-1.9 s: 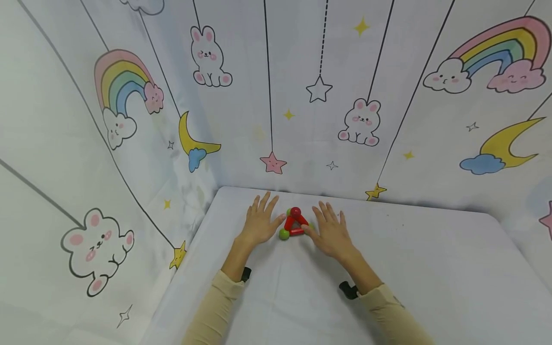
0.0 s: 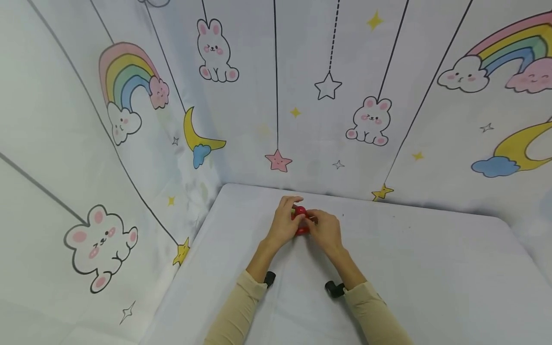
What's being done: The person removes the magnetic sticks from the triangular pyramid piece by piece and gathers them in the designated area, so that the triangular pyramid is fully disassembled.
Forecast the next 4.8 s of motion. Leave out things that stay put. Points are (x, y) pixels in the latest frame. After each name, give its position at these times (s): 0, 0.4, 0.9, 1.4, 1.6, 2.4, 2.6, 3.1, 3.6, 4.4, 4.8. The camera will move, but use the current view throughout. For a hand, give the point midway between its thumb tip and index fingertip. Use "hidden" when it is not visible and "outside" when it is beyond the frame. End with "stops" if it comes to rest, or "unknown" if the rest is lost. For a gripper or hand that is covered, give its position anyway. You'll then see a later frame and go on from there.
red magnetic ball: (300, 211) (300, 211) (294, 208) (289, 207) (285, 206) (275, 206) (273, 208) (271, 214) (273, 221) stops
left hand: (305, 208) (305, 208) (299, 204) (292, 202) (289, 201) (279, 202) (276, 202) (273, 209) (273, 216) stops
right hand: (306, 216) (307, 217) (309, 216) (314, 216) (316, 216) (332, 224) (333, 226) (337, 231) (341, 235) (318, 223) (299, 221)

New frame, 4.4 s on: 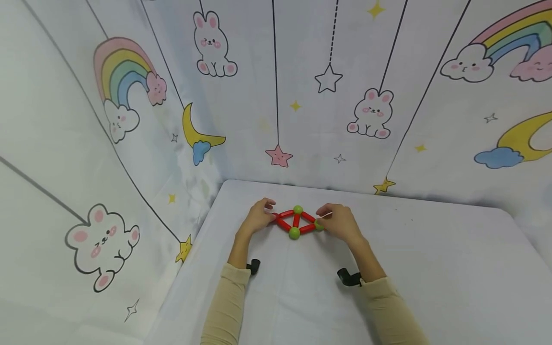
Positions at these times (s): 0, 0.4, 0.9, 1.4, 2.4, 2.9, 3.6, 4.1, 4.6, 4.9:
red and green magnetic stick structure: (302, 222) (297, 222) (304, 224) (318, 225) stops
red magnetic ball: (275, 218) (275, 218) (275, 217) (280, 220) (283, 223) (282, 223) (282, 223) (267, 214) (263, 208) (261, 202)
left hand: (277, 210) (277, 212) (278, 212) (284, 215) (285, 215) (285, 215) (280, 211) (265, 204) (260, 199) (258, 195)
right hand: (320, 218) (301, 216) (286, 214) (285, 215) (287, 220) stops

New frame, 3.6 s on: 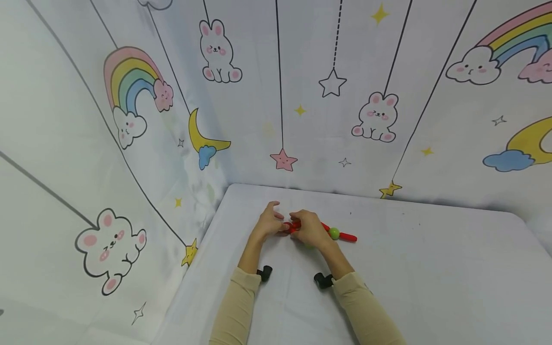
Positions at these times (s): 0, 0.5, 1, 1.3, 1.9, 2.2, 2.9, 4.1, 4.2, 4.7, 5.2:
red magnetic ball: (286, 227) (272, 218) (267, 212) (266, 206) (263, 197) (261, 199) (261, 203) hidden hidden (261, 203) (261, 203)
left hand: (285, 215) (270, 208) (264, 203) (263, 199) (260, 191) (259, 192) (259, 195) (272, 196) (275, 199) (289, 211) (297, 216)
right hand: (291, 226) (293, 226) (292, 226) (292, 226) (291, 226) (291, 225) (293, 219) (313, 210) stops

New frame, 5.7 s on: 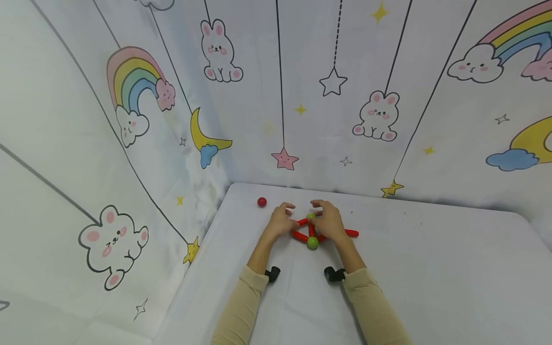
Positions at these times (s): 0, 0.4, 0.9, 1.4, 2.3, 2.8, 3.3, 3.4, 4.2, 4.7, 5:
red magnetic stick: (302, 222) (302, 222) (299, 224) (291, 220) (276, 220) (267, 215) (263, 211) stops
left hand: (299, 217) (298, 216) (297, 217) (286, 213) (269, 211) (259, 206) (256, 204) stops

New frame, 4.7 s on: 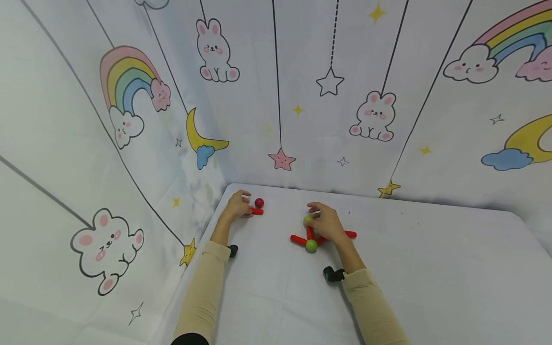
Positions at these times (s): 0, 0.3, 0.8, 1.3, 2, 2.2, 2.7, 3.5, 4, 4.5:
red magnetic stick: (298, 241) (298, 241) (298, 240) (298, 240) (298, 240) (298, 240) (299, 240) (300, 240) (300, 238) (289, 231)
left hand: (253, 203) (251, 202) (250, 200) (261, 205) (279, 216) (286, 219) (297, 225) (298, 229) (297, 228) (285, 220)
right hand: (309, 215) (309, 215) (309, 213) (308, 209) (310, 223) (310, 227) (308, 234) stops

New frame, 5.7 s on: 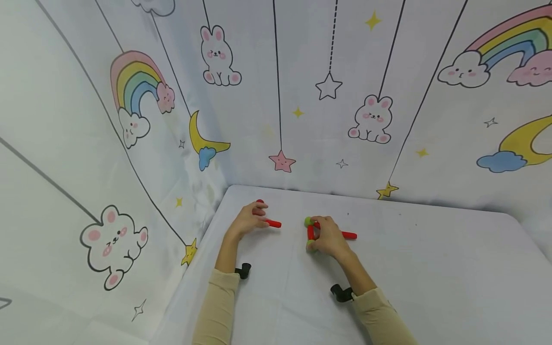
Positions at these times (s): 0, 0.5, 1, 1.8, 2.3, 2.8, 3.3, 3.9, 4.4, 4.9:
red magnetic stick: (274, 223) (268, 222) (260, 220) (254, 218) stops
left hand: (269, 217) (263, 216) (255, 213) (248, 212) (249, 211) (249, 211) (249, 211) (254, 209) (270, 212) (287, 215)

